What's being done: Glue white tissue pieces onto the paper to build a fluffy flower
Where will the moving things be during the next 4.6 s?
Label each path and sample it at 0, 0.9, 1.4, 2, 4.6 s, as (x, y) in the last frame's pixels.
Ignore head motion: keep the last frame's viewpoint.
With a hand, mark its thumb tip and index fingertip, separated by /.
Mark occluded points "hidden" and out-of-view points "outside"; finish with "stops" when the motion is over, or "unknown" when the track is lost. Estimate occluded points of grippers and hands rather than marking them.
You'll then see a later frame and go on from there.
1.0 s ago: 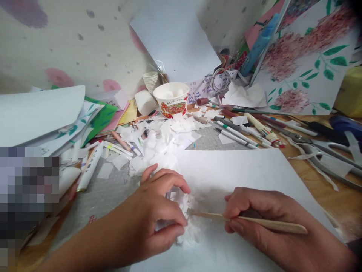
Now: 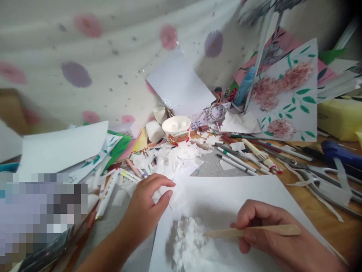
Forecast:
flat wooden stick: (252, 232) (255, 217) (246, 240) (206, 256) outside
small white tissue piece: (176, 193) (193, 217) (194, 239) (197, 236) hidden
left hand: (168, 190)/(174, 190) (177, 215)/(187, 227) (185, 238)/(190, 252) (188, 241)/(201, 243) (177, 211)/(182, 217)
right hand: (236, 231)/(241, 235) (252, 222)/(244, 219) (229, 241)/(228, 255) outside outside

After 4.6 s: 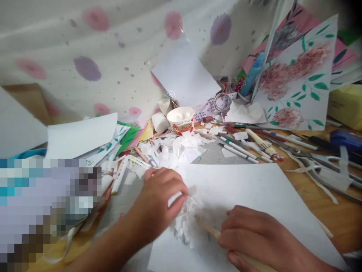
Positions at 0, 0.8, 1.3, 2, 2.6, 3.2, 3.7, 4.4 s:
flat wooden stick: (232, 246) (243, 232) (229, 221) (246, 214) (236, 214) (247, 200) (255, 208) (255, 211)
small white tissue piece: (189, 192) (194, 213) (194, 214) hidden hidden hidden hidden hidden
left hand: (179, 189)/(183, 195) (186, 211)/(191, 225) (186, 217)/(193, 216) (187, 229)/(201, 225) (188, 230)/(198, 220) (170, 177)/(172, 175) (167, 176)/(170, 179) (169, 181)/(168, 186)
right hand: (232, 254)/(223, 260) (230, 231)/(221, 235) (221, 217)/(212, 231) (239, 210)/(236, 227) (224, 211)/(221, 222) (237, 194)/(232, 207) (243, 204)/(238, 213) (243, 210)/(237, 220)

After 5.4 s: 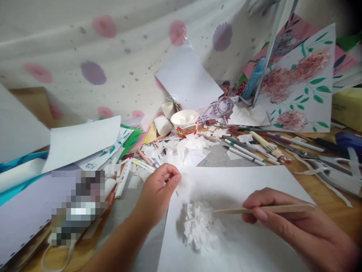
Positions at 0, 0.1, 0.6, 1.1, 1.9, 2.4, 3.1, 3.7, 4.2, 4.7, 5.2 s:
flat wooden stick: (263, 210) (267, 209) (276, 211) (259, 223) (254, 221) (266, 214) (257, 218) (253, 208) (255, 211) (270, 231) (261, 230)
small white tissue piece: (184, 182) (192, 191) (208, 209) (206, 219) (206, 217) hidden hidden hidden hidden hidden hidden
left hand: (178, 175)/(178, 179) (185, 182)/(184, 182) (201, 208)/(206, 200) (199, 218)/(214, 210) (196, 224)/(203, 217) (194, 230)/(217, 227) (196, 232)/(207, 232) (195, 233)/(209, 222) (185, 216)/(189, 223) (174, 184)/(174, 186) (173, 182)/(174, 186)
right hand: (249, 206)/(243, 217) (252, 206)/(247, 217) (257, 207)/(254, 218) (244, 219)/(242, 230) (239, 217)/(239, 233) (250, 208)/(249, 228) (244, 212)/(243, 232) (242, 202)/(243, 213) (246, 203)/(247, 218) (259, 233)/(253, 236) (248, 227)/(245, 232)

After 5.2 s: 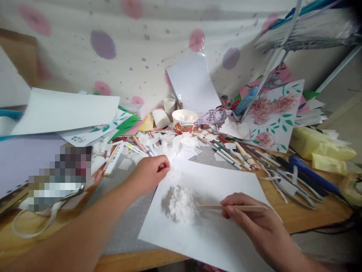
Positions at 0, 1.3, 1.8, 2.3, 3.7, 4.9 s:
flat wooden stick: (233, 208) (238, 211) (226, 212) (214, 213) (238, 222) (223, 194)
small white tissue piece: (174, 171) (193, 193) (193, 193) (200, 196) (198, 199) hidden
left hand: (166, 169)/(166, 172) (184, 193)/(195, 203) (184, 190)/(193, 201) (190, 191)/(195, 185) (189, 192)/(198, 200) (185, 229)/(194, 198)
right hand: (225, 205)/(221, 210) (225, 216)/(223, 207) unknown

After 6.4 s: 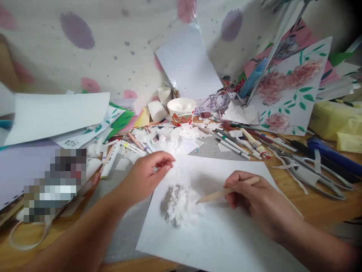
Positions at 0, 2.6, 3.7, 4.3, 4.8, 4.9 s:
flat wooden stick: (228, 190) (206, 214) (219, 220) (239, 170) stops
white paper sheet with tissue flower: (212, 213) (220, 209) (231, 214) stops
left hand: (169, 164)/(173, 163) (161, 162)/(167, 157) (189, 185)/(197, 188) (189, 178)/(193, 184) (185, 181)/(184, 186) (185, 179)/(184, 184)
right hand: (222, 179)/(228, 194) (204, 254)/(211, 255) (233, 251)/(221, 231) (243, 188)/(235, 179) (306, 181)/(296, 176) (316, 179)/(308, 176)

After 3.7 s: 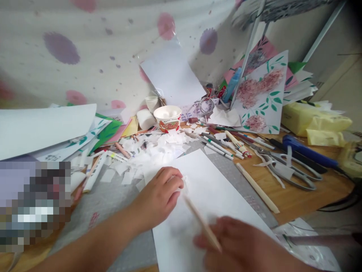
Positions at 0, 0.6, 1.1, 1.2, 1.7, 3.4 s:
flat wooden stick: (203, 224) (224, 172) stops
blue hot glue gun: (305, 150) (305, 150) (305, 150) (305, 150) (305, 150) (215, 222)
left hand: (175, 191)/(182, 193) (174, 184)/(178, 190) (170, 187)/(170, 193) (170, 185)/(169, 191) (166, 178)/(164, 183) (174, 187)/(173, 194)
right hand: (215, 254)/(204, 235) (227, 188)/(220, 181) (279, 176)/(273, 173) (288, 173)/(283, 172) (325, 161)/(329, 163) (218, 207)/(219, 218)

